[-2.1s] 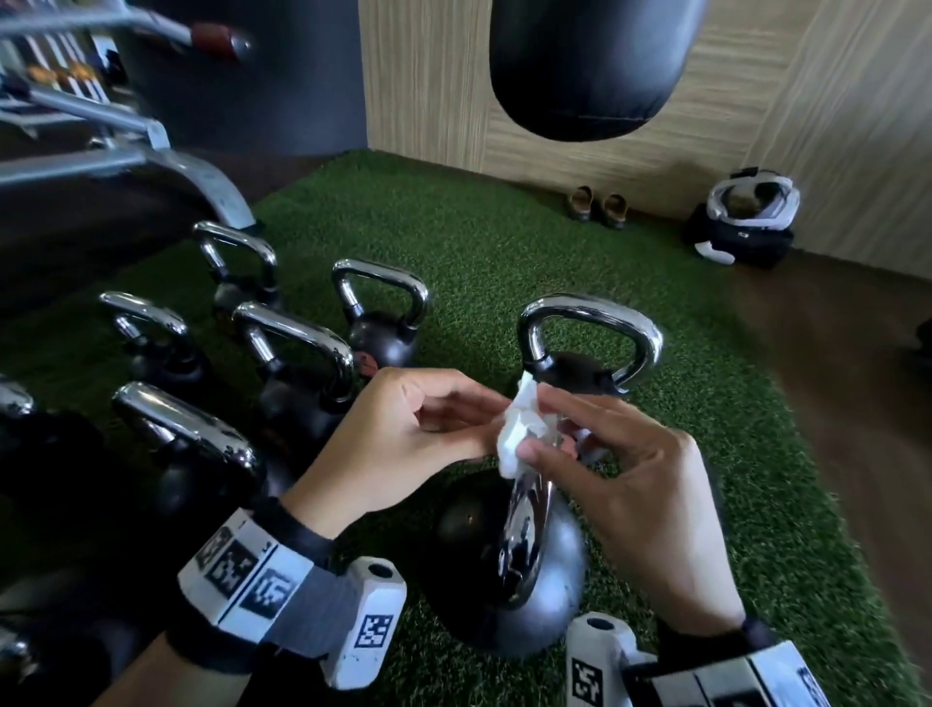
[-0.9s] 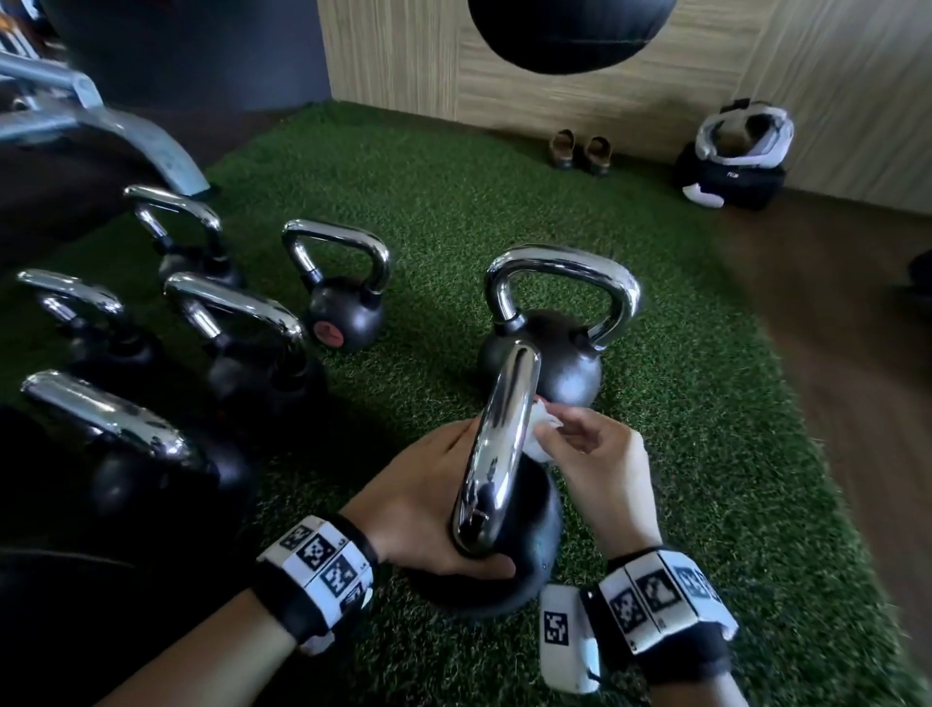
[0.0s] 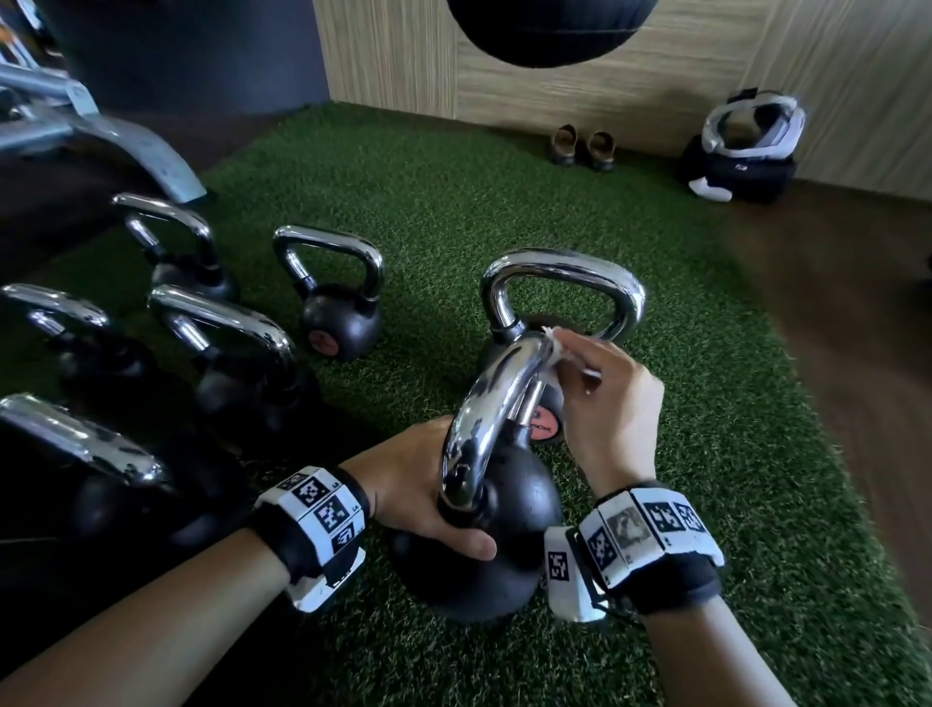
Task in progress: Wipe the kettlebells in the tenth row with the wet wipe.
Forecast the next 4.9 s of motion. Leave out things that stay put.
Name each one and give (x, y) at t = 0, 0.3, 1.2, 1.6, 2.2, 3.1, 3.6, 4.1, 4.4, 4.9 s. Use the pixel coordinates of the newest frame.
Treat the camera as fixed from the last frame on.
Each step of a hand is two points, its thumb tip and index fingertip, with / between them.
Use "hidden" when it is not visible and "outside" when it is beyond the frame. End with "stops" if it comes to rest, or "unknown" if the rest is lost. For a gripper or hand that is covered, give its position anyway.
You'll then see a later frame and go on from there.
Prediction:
white wet wipe: (553, 341) (537, 336) (471, 476) (477, 468) (487, 453) (526, 415) (530, 402) (547, 465) hidden hidden
black kettlebell with chrome handle: (482, 491) (480, 489) (465, 481) (474, 498) (465, 508) (471, 505) (474, 503) (473, 522) stops
left hand: (481, 544)/(493, 471) (482, 533)/(495, 468) (485, 520)/(496, 467) (485, 539)/(502, 464) (472, 560)/(508, 472) unknown
right hand: (561, 364)/(558, 338) (555, 355)/(545, 320) (478, 475)/(466, 448) (471, 464)/(452, 465) (489, 462)/(467, 422) (509, 419)/(550, 407) (503, 405)/(544, 405) (531, 458)/(552, 447) (508, 460)/(493, 426) (490, 490)/(502, 434)

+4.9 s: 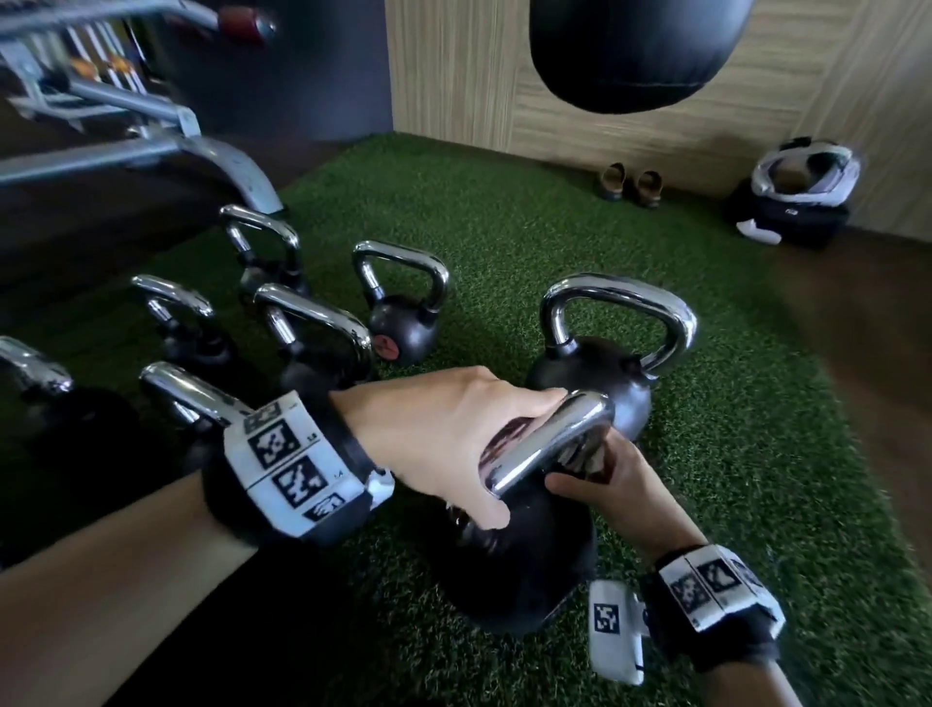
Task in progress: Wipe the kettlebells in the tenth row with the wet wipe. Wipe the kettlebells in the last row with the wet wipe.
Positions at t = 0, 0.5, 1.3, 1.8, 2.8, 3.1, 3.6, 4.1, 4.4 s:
white wet wipe: hidden hidden (704, 363) (694, 282) (664, 296) (695, 317) (691, 361) (651, 381) (643, 288)
black kettlebell with chrome handle: (520, 522) (536, 514) (546, 485) stops
left hand: (506, 514)/(570, 390) (511, 456)/(597, 415) (527, 337)/(533, 335) (529, 342)/(532, 316) (573, 370)/(586, 338) (574, 374)/(587, 338) (574, 372)/(586, 335) (556, 371)/(542, 380) (618, 259)/(630, 294)
right hand: (545, 486)/(556, 438) (571, 544)/(618, 508) (688, 377)/(689, 339) (692, 288)/(680, 261) (668, 287)/(653, 286) (707, 305)/(689, 300) (692, 358)/(680, 354) (658, 374)/(667, 377) (645, 289)/(666, 288)

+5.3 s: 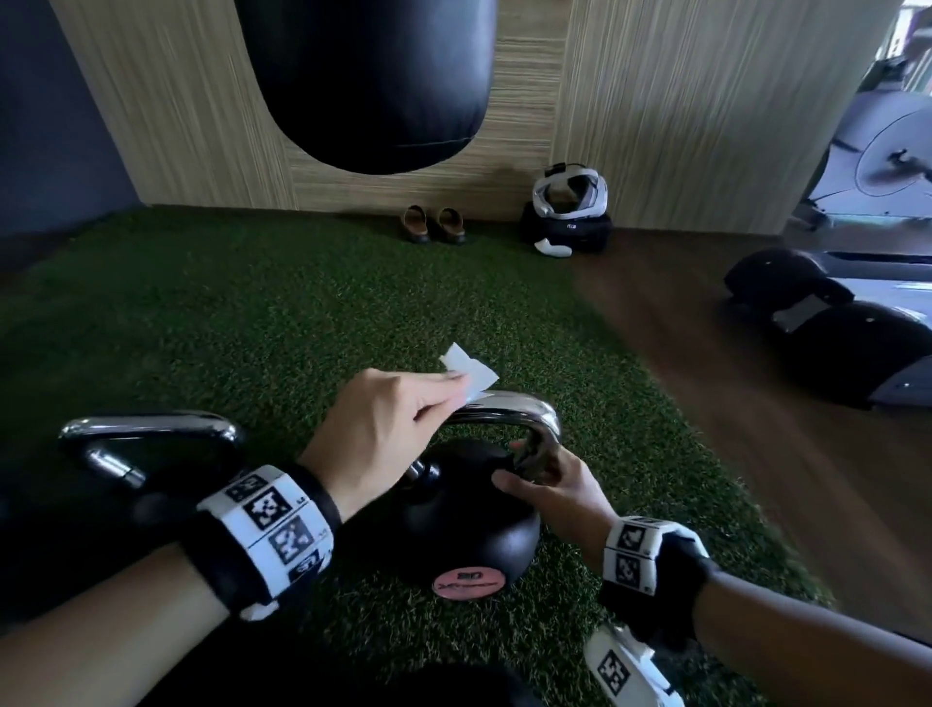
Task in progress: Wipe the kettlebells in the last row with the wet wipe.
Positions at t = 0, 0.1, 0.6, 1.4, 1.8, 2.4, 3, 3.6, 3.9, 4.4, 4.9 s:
white wet wipe: (469, 372) (468, 373) (386, 406) (389, 476) (392, 438) (445, 420) (446, 387) (447, 442) (448, 495) (443, 532) (434, 391)
left hand: (459, 398)/(469, 379) (459, 409)/(472, 389) (381, 415)/(380, 414) (407, 485)/(404, 472) (418, 454)/(408, 446) (447, 415)/(445, 413) (449, 388)/(451, 375) (454, 421)/(459, 420) (458, 505)/(450, 471) (460, 548)/(453, 522) (426, 386)/(427, 391)
right hand: (494, 481)/(511, 458) (491, 471)/(509, 459) (493, 474)/(509, 462) (494, 485)/(501, 453) (508, 530)/(526, 487) (475, 500)/(477, 448) (466, 494)/(475, 442) (465, 495)/(472, 446) (464, 492)/(472, 446) (469, 494)/(476, 446) (479, 417)/(473, 376)

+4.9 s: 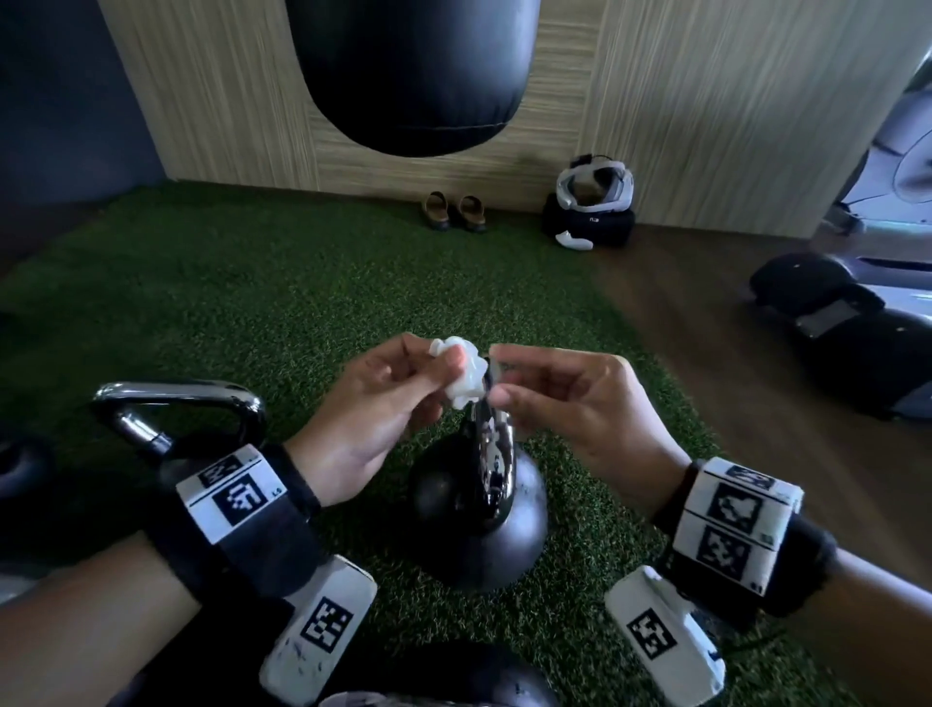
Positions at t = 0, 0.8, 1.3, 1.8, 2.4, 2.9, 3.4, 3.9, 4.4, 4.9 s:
white wet wipe: (462, 372) (543, 395) (526, 421) (513, 393) (510, 357) (494, 412) (481, 484) (484, 489) (488, 494) (449, 404)
left hand: (455, 366)/(454, 372) (511, 563)/(472, 424) (517, 528)/(483, 430) (489, 535)/(488, 428) (488, 536)/(488, 430) (485, 532)/(485, 431) (478, 527)/(488, 441) (490, 530)/(491, 428) (488, 530)/(484, 427) (489, 525)/(482, 424)
right hand: (505, 399)/(498, 360) (544, 392)/(546, 382) (528, 420)/(533, 409) (506, 390)/(509, 384) (525, 365)/(511, 343) (495, 425)/(489, 403) (473, 510)/(487, 488) (471, 487)/(470, 479) (481, 488)/(471, 486) (492, 429)/(469, 417)

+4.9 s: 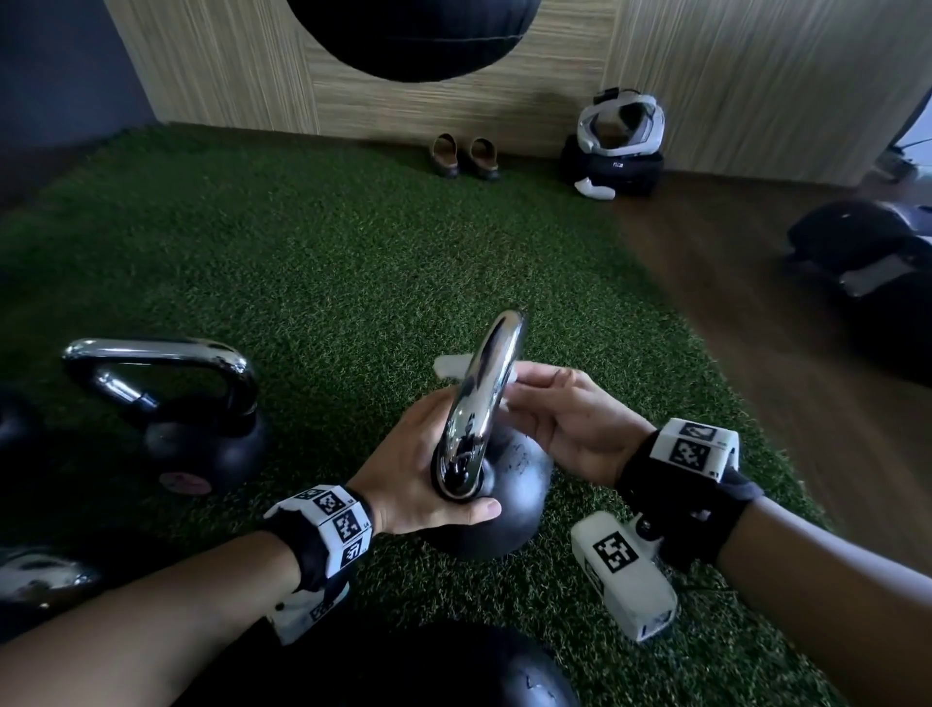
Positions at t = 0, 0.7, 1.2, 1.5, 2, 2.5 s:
white wet wipe: (456, 367) (495, 361) (520, 358) (534, 356) (533, 326) (580, 353)
left hand: (500, 501)/(493, 391) (503, 507)/(490, 390) (505, 519)/(489, 390) (428, 474)/(471, 381) (499, 451)/(480, 338) (419, 410)/(457, 308)
right hand: (505, 397)/(478, 383) (511, 360)/(519, 356) (505, 371)/(510, 382) (529, 361)/(542, 361) (506, 347)/(484, 324) (557, 371)/(561, 349)

